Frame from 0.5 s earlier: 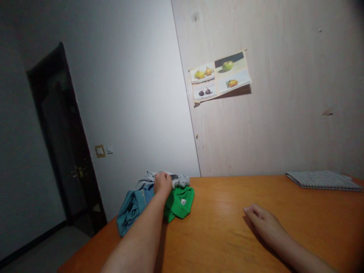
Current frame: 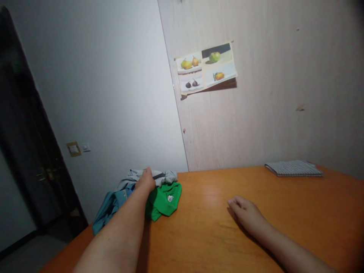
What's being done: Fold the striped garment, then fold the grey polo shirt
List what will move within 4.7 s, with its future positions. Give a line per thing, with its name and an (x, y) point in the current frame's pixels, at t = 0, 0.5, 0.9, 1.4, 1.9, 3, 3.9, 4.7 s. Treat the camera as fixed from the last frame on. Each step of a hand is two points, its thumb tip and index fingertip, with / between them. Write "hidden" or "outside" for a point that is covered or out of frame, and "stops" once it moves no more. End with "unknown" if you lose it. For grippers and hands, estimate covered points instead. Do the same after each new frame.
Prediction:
grey polo shirt: (151, 177) (157, 175) (158, 165) (186, 204) (182, 208) (211, 199) (190, 202) (191, 203)
right hand: (229, 201)/(235, 211) (228, 202)/(234, 211) (227, 202)/(234, 211) (237, 188)/(234, 198) (229, 194)/(230, 203) (251, 181)/(252, 179) (229, 200)/(228, 196) (230, 211)/(230, 207)

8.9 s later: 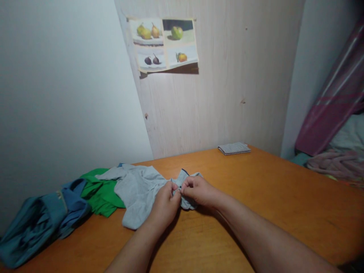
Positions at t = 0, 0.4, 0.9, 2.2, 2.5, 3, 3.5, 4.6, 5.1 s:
left hand: (180, 191)/(179, 195) (182, 187)/(179, 192) (184, 188)/(180, 190) (186, 187)/(183, 187) (168, 179)/(166, 182) (184, 191)/(181, 190) (183, 190)/(180, 192) (184, 193)/(180, 194) (180, 193)/(178, 194)
right hand: (182, 193)/(184, 193) (181, 189)/(184, 189) (184, 187)/(185, 186) (181, 190)/(184, 188) (189, 183)/(189, 182) (193, 172)/(193, 171) (182, 191)/(183, 183) (184, 190)/(187, 190) (185, 196)/(186, 194)

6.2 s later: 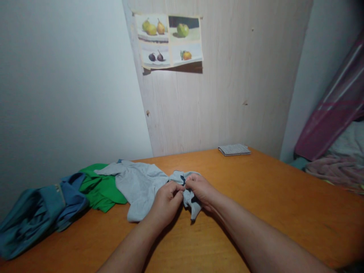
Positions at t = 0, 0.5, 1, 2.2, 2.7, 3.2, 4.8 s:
grey polo shirt: (147, 187) (147, 186) (145, 186) (168, 198) (161, 191) (163, 192) (149, 192)
left hand: (182, 192)/(186, 196) (184, 189)/(180, 188) (175, 183)/(177, 177) (169, 192)/(164, 194) (139, 167)/(136, 168) (139, 165)/(139, 171) (179, 194)/(180, 191)
right hand: (186, 187)/(187, 184) (186, 189)/(184, 183) (188, 185)/(186, 177) (197, 179)/(201, 175) (204, 166)/(206, 166) (209, 156)/(208, 156) (197, 179)/(195, 177)

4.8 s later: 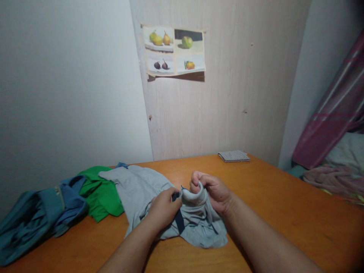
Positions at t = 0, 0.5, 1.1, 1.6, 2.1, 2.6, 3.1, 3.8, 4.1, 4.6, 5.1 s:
grey polo shirt: (151, 197) (167, 201) (168, 201) (168, 203) (169, 205) (168, 205) (168, 205) (166, 204) (147, 192) (154, 199) (146, 193)
left hand: (181, 200)/(181, 196) (156, 182)/(154, 174) (163, 179)/(160, 172) (165, 182)/(165, 172) (167, 185)/(168, 172) (161, 180)/(163, 178) (161, 179)/(159, 186) (157, 182)/(157, 181) (177, 192)/(178, 192) (203, 225)/(200, 213) unknown
right hand: (199, 186)/(197, 183) (213, 171)/(214, 167) (210, 173)/(209, 170) (197, 181)/(192, 173) (192, 191)/(187, 192) (194, 178)/(192, 181) (197, 175)/(196, 181) (205, 188)/(209, 189) (204, 179)/(204, 180) (204, 172)/(206, 171) (205, 176)/(207, 173)

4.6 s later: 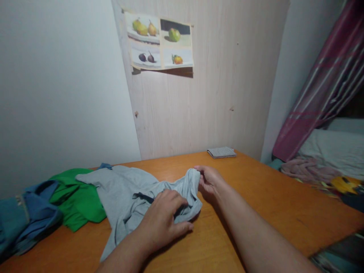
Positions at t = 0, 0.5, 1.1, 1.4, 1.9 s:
grey polo shirt: (140, 201) (132, 195) (132, 194) (130, 194) (129, 194)
right hand: (193, 169)/(196, 169) (194, 173)/(196, 170) (194, 169)/(196, 173) (190, 174)/(191, 172) (183, 175)/(182, 178)

